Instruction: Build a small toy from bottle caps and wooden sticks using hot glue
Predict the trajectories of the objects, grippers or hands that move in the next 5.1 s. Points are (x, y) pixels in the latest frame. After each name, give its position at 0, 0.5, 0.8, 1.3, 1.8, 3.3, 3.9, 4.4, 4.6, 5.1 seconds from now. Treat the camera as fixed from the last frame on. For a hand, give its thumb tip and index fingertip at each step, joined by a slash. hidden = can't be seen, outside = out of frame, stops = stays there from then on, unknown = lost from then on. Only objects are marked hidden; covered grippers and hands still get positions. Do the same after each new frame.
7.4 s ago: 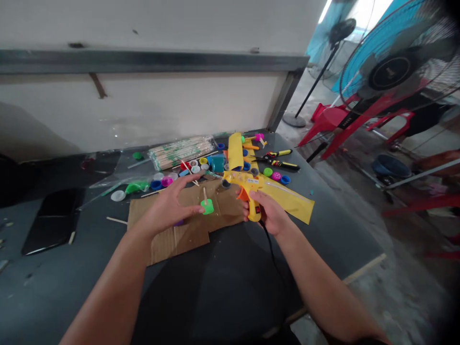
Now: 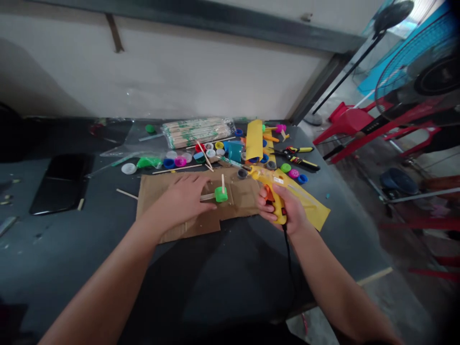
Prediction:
yellow hot glue gun: (272, 189) (276, 191) (279, 194) (281, 202) (275, 212) (253, 211) (241, 192) (234, 195) stops
toy of green and purple bottle caps and wooden sticks: (216, 196) (219, 195) (218, 196) (218, 204) (217, 206) (214, 194) (210, 187) stops
left hand: (213, 203)/(213, 183) (216, 200)/(218, 189) (221, 199)/(216, 190) (224, 201)/(214, 194) (206, 205)/(220, 195) (206, 202)/(206, 190) (203, 196)/(202, 183) stops
right hand: (273, 186)/(267, 196) (274, 191)/(270, 198) (279, 195)/(272, 203) (283, 202)/(274, 210) (274, 216)/(267, 225) (253, 215)/(247, 223) (235, 192)/(231, 200) (230, 197)/(227, 207) stops

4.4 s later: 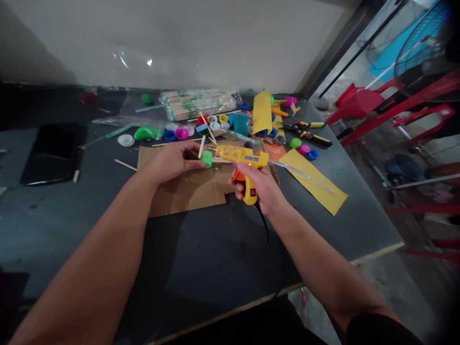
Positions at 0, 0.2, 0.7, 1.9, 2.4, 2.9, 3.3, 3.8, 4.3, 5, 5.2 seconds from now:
yellow hot glue gun: (243, 161) (245, 160) (247, 158) (248, 158) (248, 158) (249, 159) (248, 159) (248, 160) (244, 162) (271, 157) (291, 145)
right hand: (238, 163)/(234, 175) (238, 160)/(235, 174) (236, 160)/(235, 175) (236, 160)/(237, 176) (236, 160)/(237, 177) (239, 160)/(238, 175) (238, 161)/(235, 175) (239, 163)/(236, 176) (234, 164)/(233, 178) (270, 154)/(258, 166) (292, 151)/(273, 155)

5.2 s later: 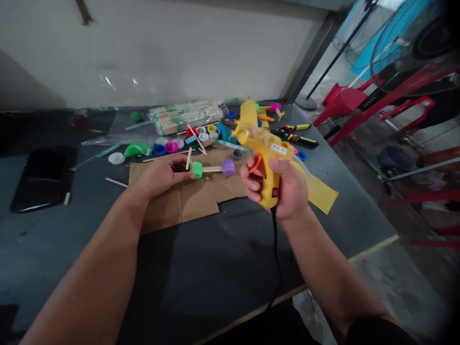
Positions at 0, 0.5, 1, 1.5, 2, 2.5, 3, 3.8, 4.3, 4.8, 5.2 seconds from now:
yellow hot glue gun: (265, 155) (310, 172) (317, 176) (309, 177) stops
toy of green and purple bottle caps and wooden sticks: (205, 170) (204, 169) (205, 168) (206, 168) (205, 170) (195, 171) (184, 168) (185, 169) (191, 172) (189, 177) (180, 182)
left hand: (198, 176)/(196, 168) (195, 174)/(194, 167) (196, 174)/(194, 167) (197, 174)/(195, 167) (196, 178)/(195, 170) (187, 180)/(185, 172) (183, 179)/(184, 172) (182, 180)/(186, 171) (185, 177)/(186, 170) (175, 165)/(181, 170) (171, 163)/(176, 171)
right hand: (270, 159)/(254, 163) (305, 175)/(304, 177) (310, 181)/(311, 186) (309, 181)/(314, 185) (306, 171)/(319, 169) (218, 172)/(215, 161) (168, 174)/(174, 148) (169, 175)/(176, 155) (189, 163)/(190, 131) (209, 160)/(209, 143) (204, 158)/(195, 150)

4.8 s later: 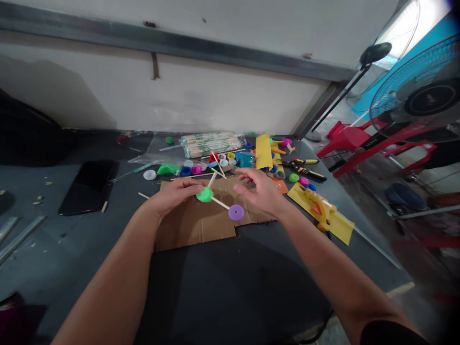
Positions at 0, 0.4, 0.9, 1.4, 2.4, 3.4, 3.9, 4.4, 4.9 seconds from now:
toy of green and purple bottle caps and wooden sticks: (214, 199) (208, 203) (207, 194) (217, 189) (215, 169) (210, 165) (213, 173) stops
left hand: (205, 188)/(208, 192) (204, 186)/(204, 193) (203, 179)/(204, 185) (209, 177)/(204, 188) (211, 179)/(207, 170) (204, 175)/(202, 169) (209, 184)/(206, 170) stops
right hand: (235, 187)/(235, 172) (231, 185)/(224, 177) (230, 201)/(225, 180) (224, 200)/(225, 182) (233, 187)/(233, 177) (262, 168)/(261, 175) (220, 206)/(225, 180) (221, 203)/(222, 183) (223, 202)/(223, 182)

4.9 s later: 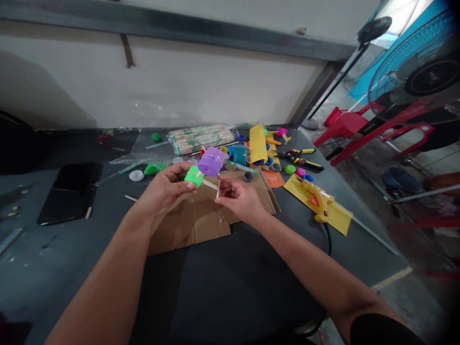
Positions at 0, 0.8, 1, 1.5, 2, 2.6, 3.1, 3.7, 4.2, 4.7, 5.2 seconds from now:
toy of green and purple bottle caps and wooden sticks: (201, 172) (197, 163) (197, 165) (187, 161) (180, 159) (193, 165) (198, 197) (209, 200) stops
left hand: (196, 185)/(194, 167) (203, 171)/(211, 175) (204, 177)/(211, 178) (190, 169)/(204, 171) (189, 168)/(199, 167) (207, 172)/(214, 175) (183, 205)/(188, 202) (210, 203)/(210, 187) (209, 201)/(212, 184) (201, 182)/(207, 173) (211, 178)/(222, 177)
right hand: (214, 201)/(214, 179) (212, 191)/(220, 170) (218, 177)/(218, 174) (253, 168)/(249, 168) (297, 160)/(293, 148) (211, 178)/(215, 164) (216, 199)/(217, 185) (224, 197)/(223, 195) (239, 167)/(242, 183) (224, 196)/(225, 187) (227, 180)/(227, 187)

